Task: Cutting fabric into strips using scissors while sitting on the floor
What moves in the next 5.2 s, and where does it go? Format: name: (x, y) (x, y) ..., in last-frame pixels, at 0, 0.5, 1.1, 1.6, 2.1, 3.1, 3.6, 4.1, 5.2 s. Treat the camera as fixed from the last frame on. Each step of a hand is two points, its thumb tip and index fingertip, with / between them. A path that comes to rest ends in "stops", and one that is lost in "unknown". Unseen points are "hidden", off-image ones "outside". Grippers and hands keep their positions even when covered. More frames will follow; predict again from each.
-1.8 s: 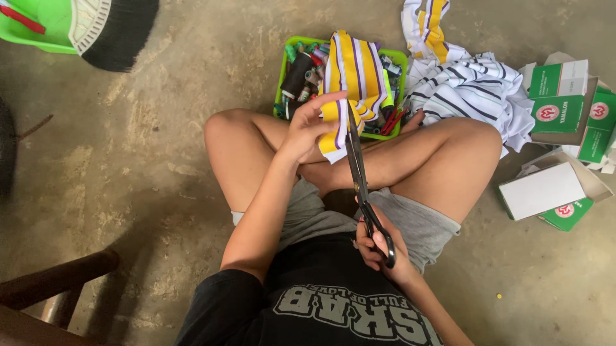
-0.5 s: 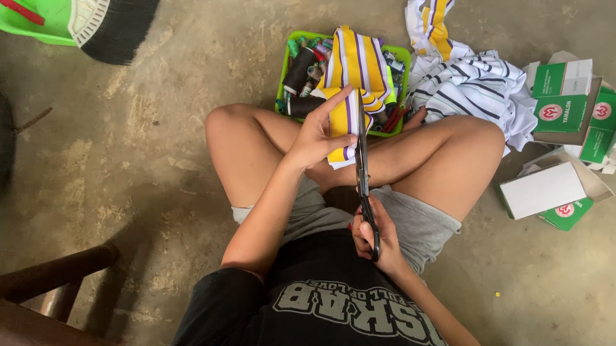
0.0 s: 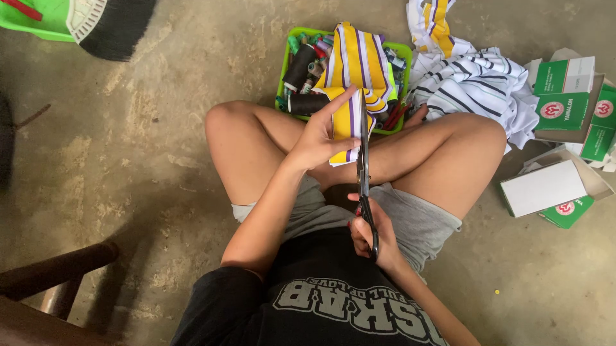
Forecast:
left hand: (362, 147)/(355, 90) (351, 120)/(354, 89) (350, 123)/(358, 91) (357, 127)/(363, 87) (359, 136)/(366, 83) (355, 131)/(364, 85) (357, 137)/(362, 81) (360, 148)/(363, 79) (360, 145)/(360, 77)
right hand: (359, 220)/(352, 198) (356, 220)/(350, 210) (357, 222)/(352, 215) stops

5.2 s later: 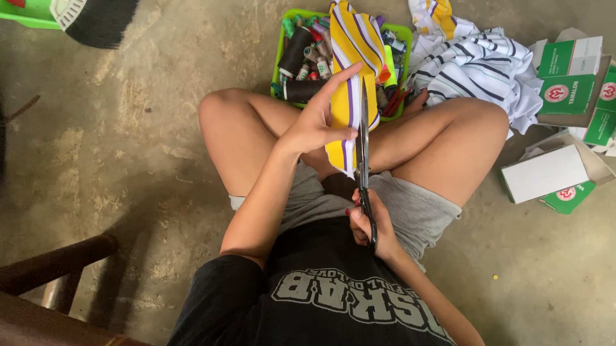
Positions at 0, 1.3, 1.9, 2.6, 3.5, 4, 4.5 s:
left hand: (357, 132)/(356, 61) (360, 143)/(360, 70) (355, 126)/(355, 64) (364, 140)/(357, 71) (364, 143)/(358, 76) (355, 115)/(349, 64) (366, 138)/(356, 68)

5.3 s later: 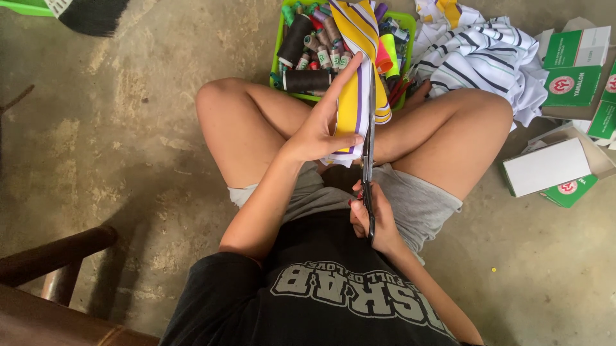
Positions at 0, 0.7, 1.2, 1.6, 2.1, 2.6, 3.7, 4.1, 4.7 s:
left hand: (368, 136)/(360, 60) (357, 99)/(363, 66) (369, 128)/(362, 58) (371, 131)/(360, 60) (365, 129)/(361, 69) (358, 111)/(353, 55) (363, 118)/(359, 64) (360, 104)/(353, 53) (369, 126)/(355, 55)
right hand: (353, 201)/(354, 195) (352, 207)/(350, 195) (358, 211)/(356, 194) (360, 211)/(357, 193) (353, 201)/(354, 193) (353, 209)/(353, 196) (352, 201)/(354, 194) (354, 211)/(352, 196) (356, 214)/(355, 193)

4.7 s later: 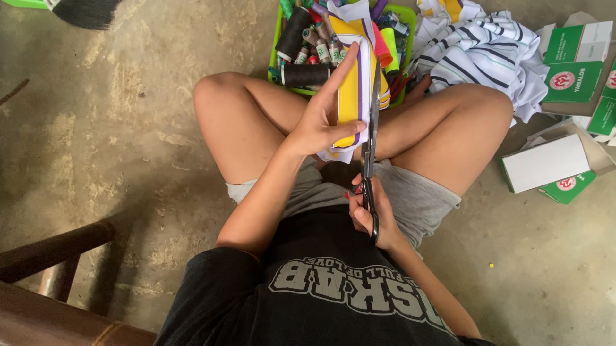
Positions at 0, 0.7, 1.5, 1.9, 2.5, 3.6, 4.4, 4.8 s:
large black-handled scissors: (369, 157) (368, 156) (365, 159) (364, 163) (365, 165) (357, 162) stops
yellow, white and purple striped fabric: (354, 84) (357, 84) (346, 83) (351, 90) (350, 100) (340, 107) (331, 105) (332, 105)
left hand: (369, 122)/(356, 48) (370, 126)/(357, 50) (360, 107)/(329, 35) (361, 119)/(325, 41) (358, 127)/(338, 54) (329, 83)/(342, 94) (327, 71)/(328, 68) (327, 66)/(329, 43)
right hand: (355, 210)/(354, 189) (350, 198)/(354, 189) (350, 209)/(352, 193) (348, 213)/(351, 193) (351, 218)/(349, 197) (350, 212)/(347, 192) (348, 209)/(344, 195) (350, 210)/(343, 197)

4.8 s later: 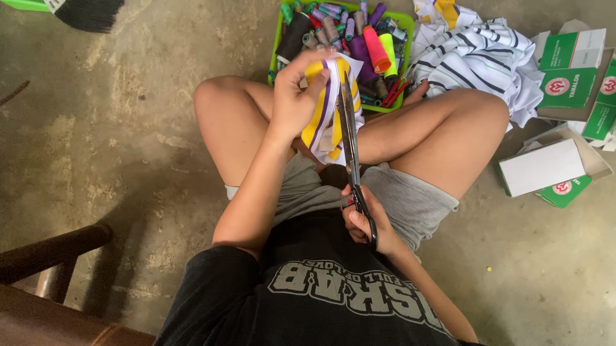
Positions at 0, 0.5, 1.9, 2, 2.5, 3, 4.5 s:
left hand: (327, 70)/(330, 48) (350, 94)/(347, 51) (357, 109)/(352, 54) (356, 109)/(352, 54) (355, 110)/(347, 51) (355, 113)/(347, 54) (351, 105)/(350, 52)

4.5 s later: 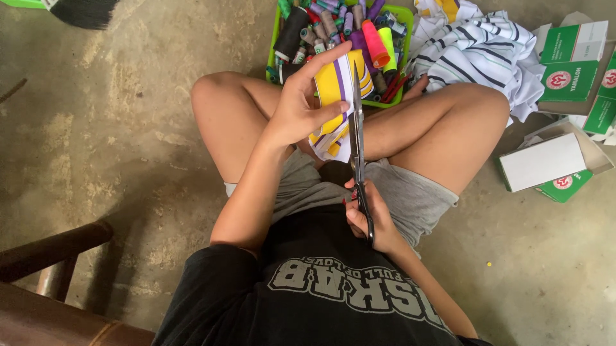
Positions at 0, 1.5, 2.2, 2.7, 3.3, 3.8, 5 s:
large black-handled scissors: (357, 160) (356, 159) (360, 161) (359, 157) (357, 168) (392, 118) (357, 113)
yellow, white and purple striped fabric: (338, 99) (337, 101) (349, 97) (344, 97) (327, 99) (332, 155) (327, 149)
left hand: (350, 102)/(348, 48) (346, 89)/(350, 48) (356, 122)/(349, 38) (355, 123)/(348, 38) (300, 76)/(301, 62) (338, 194)/(342, 201) (342, 178)/(344, 189)
right hand: (349, 211)/(347, 192) (346, 206)/(347, 192) (347, 213)/(348, 192) (346, 203)/(348, 190) (365, 213)/(367, 177) (381, 146)/(398, 115) (352, 153)/(351, 145)

